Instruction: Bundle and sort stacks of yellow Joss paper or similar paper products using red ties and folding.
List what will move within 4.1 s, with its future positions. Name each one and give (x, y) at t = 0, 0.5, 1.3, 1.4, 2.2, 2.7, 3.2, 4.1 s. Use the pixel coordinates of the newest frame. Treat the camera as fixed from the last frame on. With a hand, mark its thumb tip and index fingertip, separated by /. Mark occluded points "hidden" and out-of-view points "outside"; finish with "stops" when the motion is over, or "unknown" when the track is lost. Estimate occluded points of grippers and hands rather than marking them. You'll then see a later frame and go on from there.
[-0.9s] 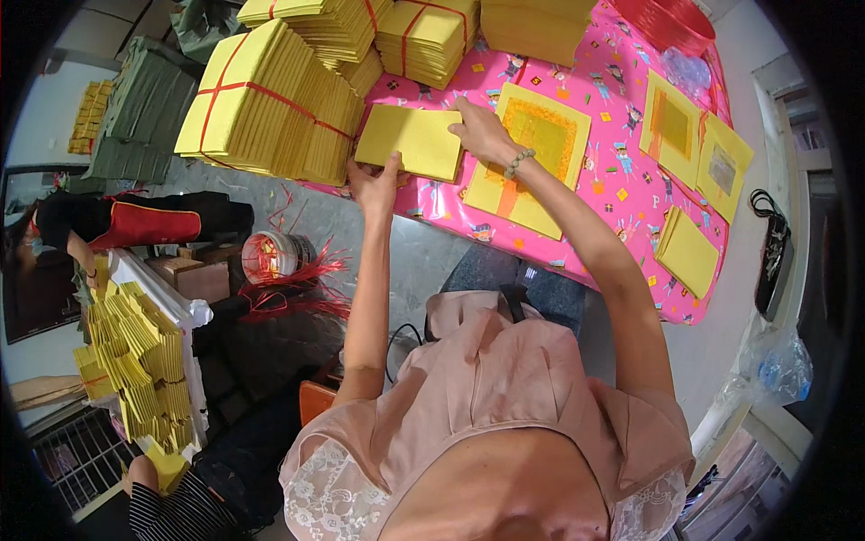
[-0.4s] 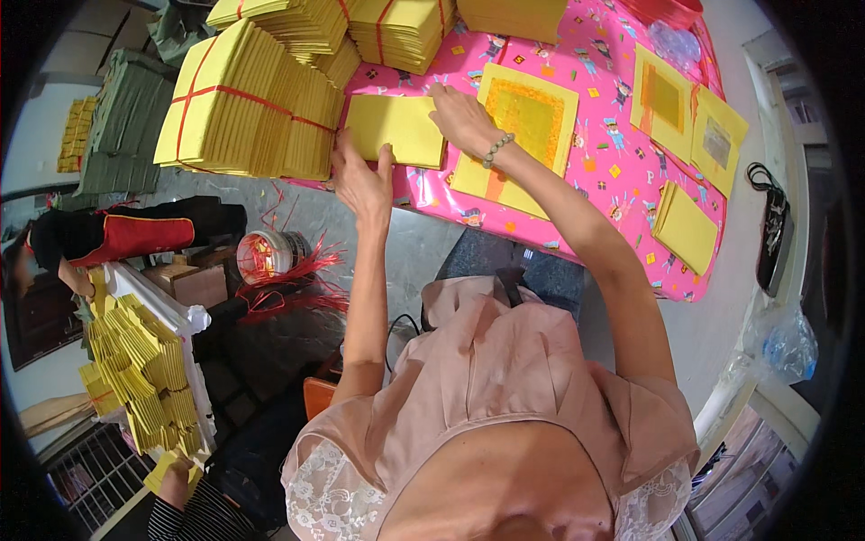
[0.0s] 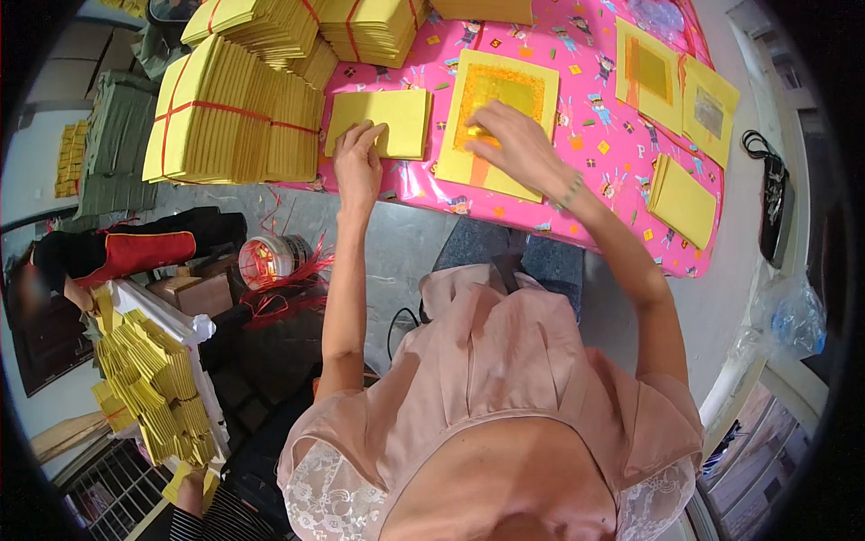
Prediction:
yellow joss paper with gold foil: (500, 119) (500, 119) (502, 118) (501, 118) (509, 104) (504, 85) stops
left hand: (368, 145)/(379, 125) (392, 136)/(396, 119) (454, 176)/(460, 164) (455, 176)/(459, 163) (480, 138)/(488, 111) (521, 137)/(523, 87) (523, 137)/(522, 91) (515, 139)/(513, 88)
right hand: (473, 147)/(477, 124) (515, 190)/(516, 176) (517, 177)/(520, 176) (518, 178)/(520, 176) (535, 123)/(535, 114) (527, 65)/(530, 58) (514, 69)/(515, 59) (515, 151)/(516, 107)

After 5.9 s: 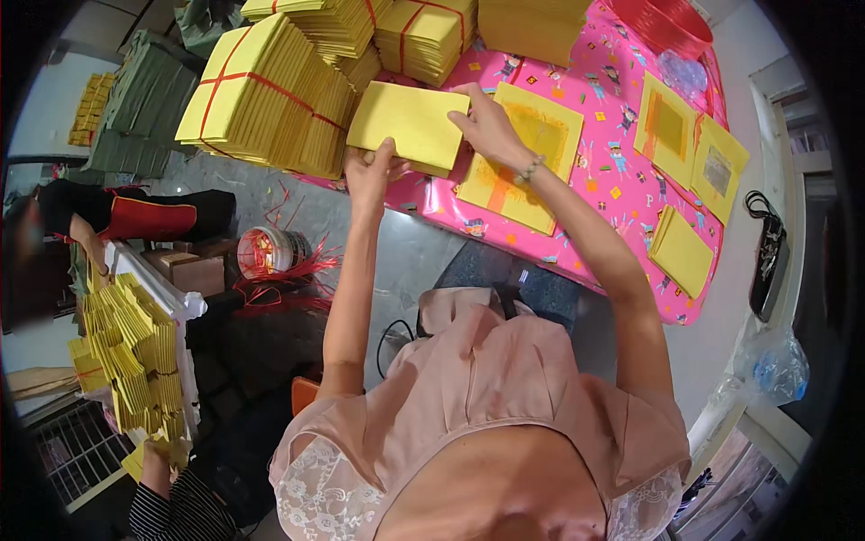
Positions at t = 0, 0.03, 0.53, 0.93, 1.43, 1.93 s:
yellow joss paper with gold foil: (526, 151) (526, 151) (526, 151) (526, 151) (526, 151) (541, 160)
left hand: (390, 138)/(383, 135) (389, 139)/(380, 136) (392, 150)/(358, 136) (428, 156)/(414, 125) (426, 150)/(407, 119) (480, 210)/(492, 185)
right hand: (454, 115)/(462, 96) (451, 116)/(458, 96) (445, 124)/(451, 105) (452, 124)/(458, 104) (526, 228)/(534, 204) (530, 215)/(531, 213)

